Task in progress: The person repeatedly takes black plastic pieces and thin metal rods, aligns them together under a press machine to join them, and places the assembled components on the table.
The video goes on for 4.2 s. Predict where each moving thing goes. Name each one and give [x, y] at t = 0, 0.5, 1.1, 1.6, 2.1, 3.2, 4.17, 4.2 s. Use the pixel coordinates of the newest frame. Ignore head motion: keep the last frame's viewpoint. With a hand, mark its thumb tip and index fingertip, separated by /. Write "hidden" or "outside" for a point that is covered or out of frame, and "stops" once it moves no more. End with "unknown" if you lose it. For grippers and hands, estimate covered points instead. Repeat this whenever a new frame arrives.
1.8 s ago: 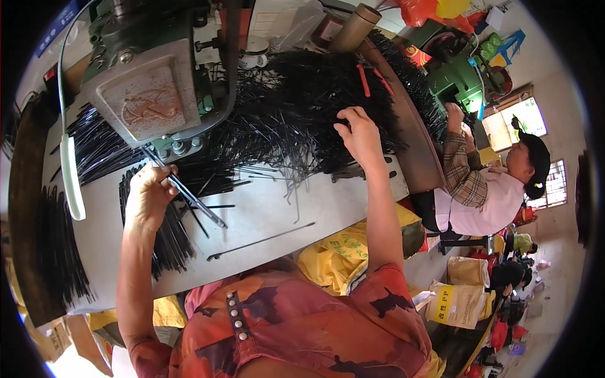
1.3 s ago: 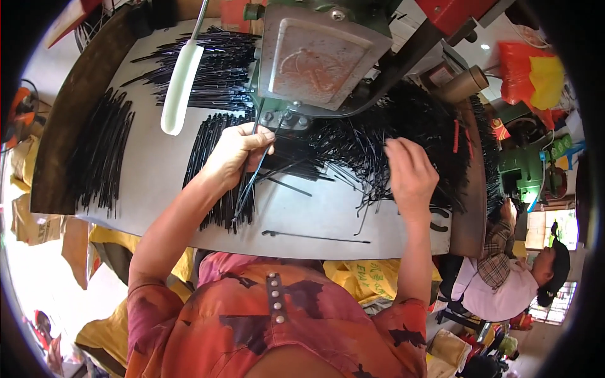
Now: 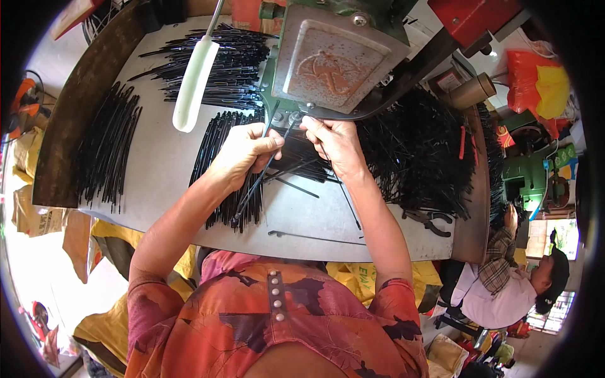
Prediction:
black folding umbrella rib: hidden [257, 178] [265, 177] [266, 178] [265, 179] [149, 147] stops
thin metal rod: [340, 184] [336, 184] [307, 185] [301, 184] [284, 181] [138, 155] stops
hooked metal wire: hidden hidden hidden hidden hidden [358, 185] [333, 174] [333, 174]
right hand: [307, 119]/[303, 128] [305, 119]/[302, 130] [302, 124]/[299, 131] [302, 120]/[301, 133] [313, 124]/[308, 132] [344, 158]/[341, 155] [309, 132]/[309, 135] [310, 132]/[310, 135]

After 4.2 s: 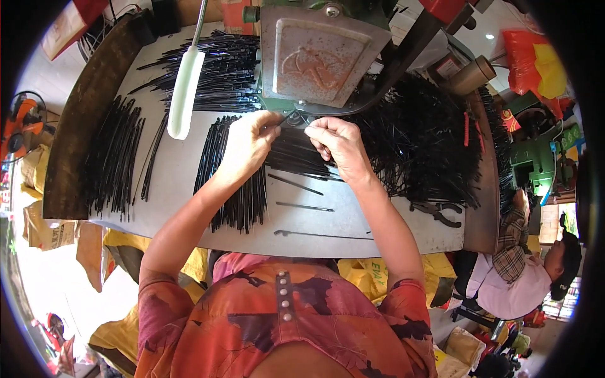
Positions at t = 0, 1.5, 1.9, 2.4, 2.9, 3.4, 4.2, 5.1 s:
short black strut: [282, 120] [307, 141] [329, 125] [347, 129] [348, 126] [334, 119] [331, 116] [280, 118]
hooked metal wire: [336, 170] hidden hidden hidden hidden hidden hidden [354, 186]
black folding umbrella rib: hidden hidden [199, 181] [194, 182] [183, 182] [236, 150] [246, 144] [247, 136]
left hand: [276, 128]/[278, 119] [285, 153]/[282, 144] [205, 146]/[199, 150] [195, 149]/[191, 151] [186, 151]/[181, 151] [266, 133]/[269, 120] [277, 130]/[278, 115] [248, 134]/[245, 135]
right hand: [309, 129]/[309, 132] [304, 124]/[301, 132] [330, 120]/[323, 125] [341, 130]/[336, 129] [339, 124]/[337, 122] [326, 116]/[323, 113] [324, 114]/[320, 109] [333, 128]/[333, 133]

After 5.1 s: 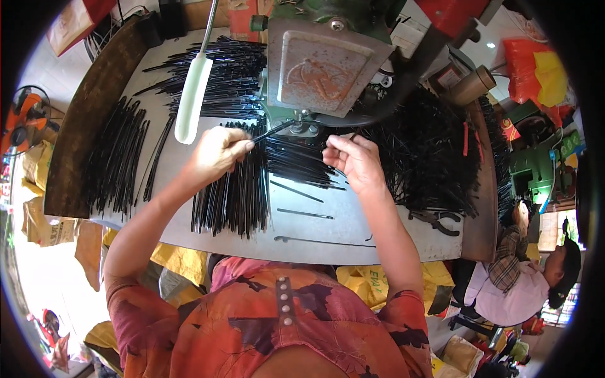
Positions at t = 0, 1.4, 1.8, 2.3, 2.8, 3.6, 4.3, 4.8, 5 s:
short black strut: [284, 126] [305, 157] [316, 138] hidden hidden [268, 190] [258, 180] [279, 155] [283, 148]
black folding umbrella rib: [251, 143] [279, 181] [287, 144] [299, 123] [302, 124] [278, 167] [264, 176] stops
thin metal rod: hidden hidden hidden hidden hidden hidden hidden [343, 176] [340, 189]
left hand: [252, 141]/[248, 141] [292, 175]/[287, 190] [284, 159]/[283, 133] [279, 112]/[285, 125] [273, 117]/[279, 126] [270, 141]/[270, 140] [279, 144]/[279, 149] [285, 147]/[278, 153] [286, 149]/[283, 151]
right hand: [335, 137]/[334, 142] [323, 145]/[311, 146] [330, 133]/[323, 134] [339, 117]/[332, 116] [341, 127]/[331, 131] [422, 153]/[421, 144] [406, 154]/[407, 145] [321, 147]/[320, 136] [309, 137]/[310, 137]

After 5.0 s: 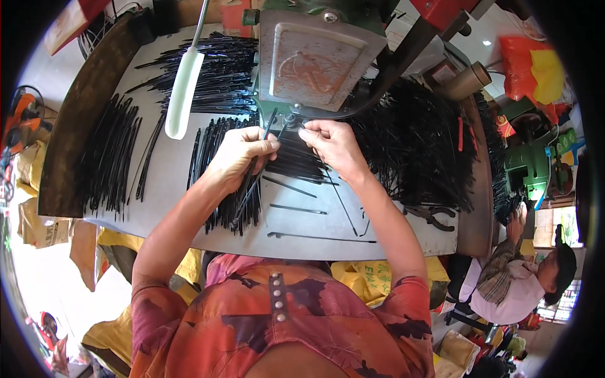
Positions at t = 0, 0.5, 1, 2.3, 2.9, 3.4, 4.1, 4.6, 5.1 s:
black folding umbrella rib: [253, 172] [252, 171] [253, 172] [264, 172] [257, 166] [144, 163] stops
thin metal rod: [333, 184] [332, 177] [333, 181] [288, 182] [271, 186] [156, 180] stops
short black strut: [290, 187] [290, 187] [290, 187] [290, 187] [290, 187] [290, 187] [268, 147] [276, 123] [278, 122]
hooked metal wire: hidden hidden hidden hidden hidden hidden [359, 186] [329, 174] [331, 172]
left hand: [278, 144]/[275, 147] [279, 142]/[275, 147] [279, 141]/[275, 146] [285, 133]/[275, 142] [279, 132]/[267, 132] [244, 170]/[246, 164] [272, 150]/[270, 144] [268, 131]/[270, 122] [271, 131]/[273, 121]
right hand: [301, 132]/[302, 132] [299, 119]/[296, 127] [298, 120]/[296, 129] [292, 120]/[291, 134] [354, 131]/[349, 135] [358, 184]/[357, 181] [345, 154]/[348, 154] [299, 130]/[298, 133] [300, 127]/[304, 125]

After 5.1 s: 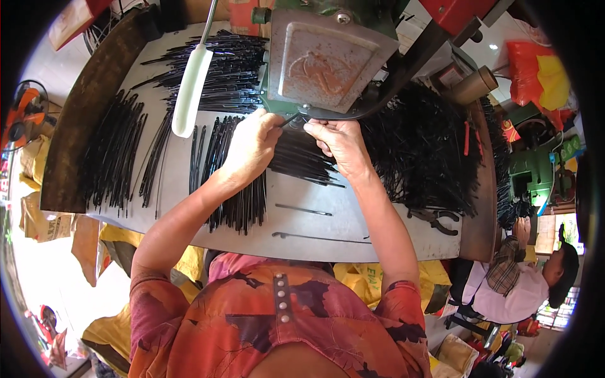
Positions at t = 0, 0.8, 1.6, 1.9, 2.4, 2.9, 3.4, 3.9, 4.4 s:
short black strut: [285, 121] [288, 119] [300, 147] [309, 162] [369, 143] [340, 123] [338, 122] [336, 123] [333, 122]
hooked metal wire: [337, 173] [336, 174] [328, 163] [334, 172] [373, 209] hidden hidden hidden hidden
black folding umbrella rib: [193, 161] [193, 161] [193, 161] [193, 161] [191, 179] [242, 156] [255, 148] [258, 147] [253, 142]
left hand: [278, 130]/[280, 121] [277, 130]/[282, 120] [224, 133]/[222, 134] [197, 146]/[190, 149] [198, 148]/[193, 149] [271, 134]/[278, 120] [278, 131]/[283, 119] [278, 131]/[284, 120] [268, 129]/[279, 115]
right hand: [308, 127]/[312, 125] [306, 127]/[313, 127] [309, 127]/[308, 134] [318, 144]/[315, 150] [366, 141]/[364, 140] [334, 121]/[331, 120] stops

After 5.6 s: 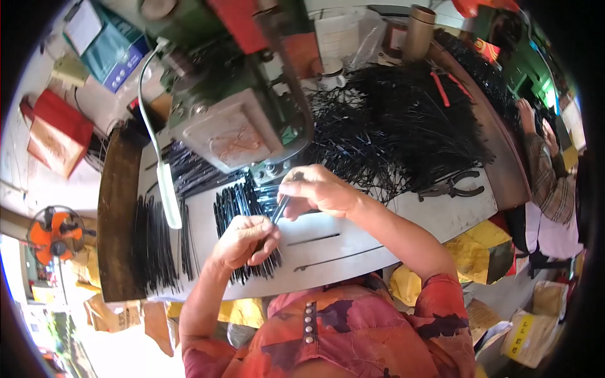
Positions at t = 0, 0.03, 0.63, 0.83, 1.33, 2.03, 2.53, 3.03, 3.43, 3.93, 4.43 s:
short black strut: [285, 200] [284, 200] [271, 198] [275, 192] [278, 172] hidden hidden hidden hidden hidden [296, 205]
black folding umbrella rib: [272, 222] [271, 221] [255, 209] [262, 212] [260, 180] [274, 161] [270, 161] [270, 164] [263, 163] [259, 164] [274, 186]
left hand: [268, 223]/[272, 239] [271, 221]/[276, 235] [256, 212]/[261, 224] [260, 213]/[262, 228] [274, 212]/[271, 203] [249, 165]/[257, 172] [249, 164]/[257, 172] [250, 166]/[260, 173] [243, 169]/[251, 175] [243, 167]/[251, 174] [248, 176]/[254, 180]
right hand: [282, 186]/[281, 194] [285, 185]/[284, 193] [276, 179]/[276, 185] [275, 182]/[274, 186] [302, 153]/[298, 157] [307, 141]/[302, 145] [307, 143]/[300, 146] [308, 145]/[302, 150] [298, 146]/[291, 152] [400, 145]/[397, 138] [399, 120]/[399, 115]

